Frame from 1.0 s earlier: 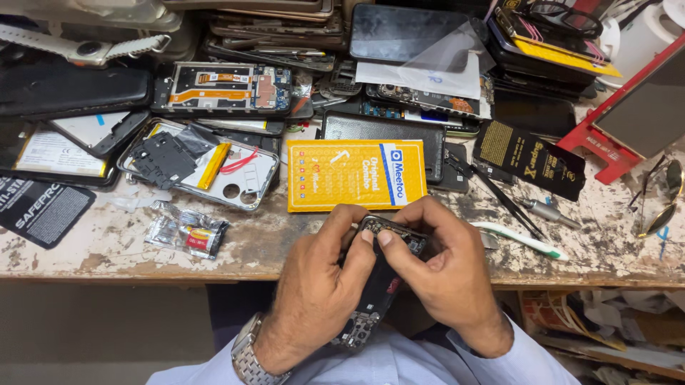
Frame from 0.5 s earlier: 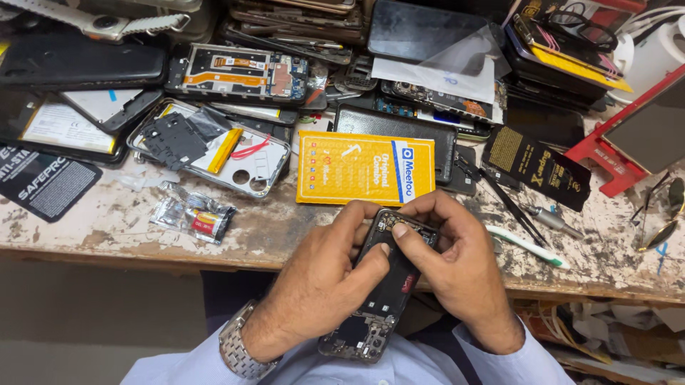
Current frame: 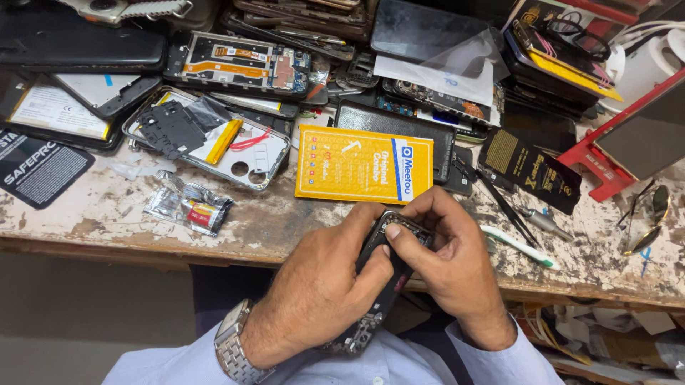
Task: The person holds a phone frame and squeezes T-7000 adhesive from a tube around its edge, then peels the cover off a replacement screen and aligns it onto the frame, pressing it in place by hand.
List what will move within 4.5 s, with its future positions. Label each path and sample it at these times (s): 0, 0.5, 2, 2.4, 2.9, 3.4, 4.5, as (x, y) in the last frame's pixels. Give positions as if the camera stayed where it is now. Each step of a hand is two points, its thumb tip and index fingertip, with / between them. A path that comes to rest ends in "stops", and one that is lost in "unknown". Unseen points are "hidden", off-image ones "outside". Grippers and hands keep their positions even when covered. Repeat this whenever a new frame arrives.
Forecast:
black phone frame with exposed circuitry: (375, 283) (363, 295) (349, 298) (358, 296) (351, 302) (350, 303) (366, 292)
left hand: (387, 250)/(383, 216) (379, 260)/(378, 225) (365, 257)/(373, 227) (369, 255)/(376, 222) (368, 261)/(376, 231) (370, 265)/(368, 235) (375, 254)/(380, 221)
right hand: (393, 230)/(401, 221) (386, 236)/(393, 224) (403, 254)/(401, 221) (408, 250)/(410, 228) (403, 256)/(399, 237) (398, 252)/(395, 235) (418, 247)/(411, 224)

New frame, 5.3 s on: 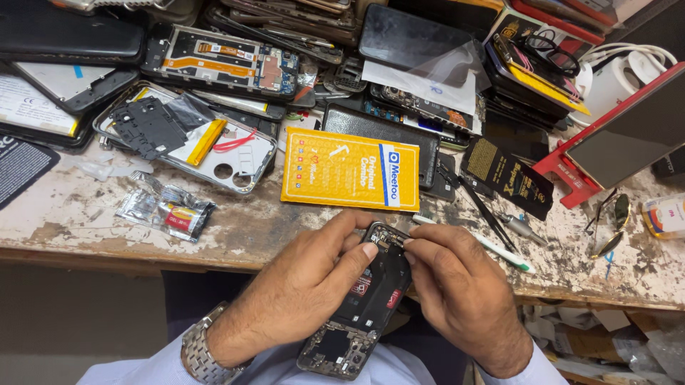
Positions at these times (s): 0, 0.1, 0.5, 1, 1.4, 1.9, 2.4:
right hand: (409, 259)/(412, 242) (410, 260)/(410, 242) (412, 257)/(414, 239) (414, 263)/(412, 241) (409, 265)/(407, 242) (422, 265)/(419, 244) (417, 263)/(422, 249)

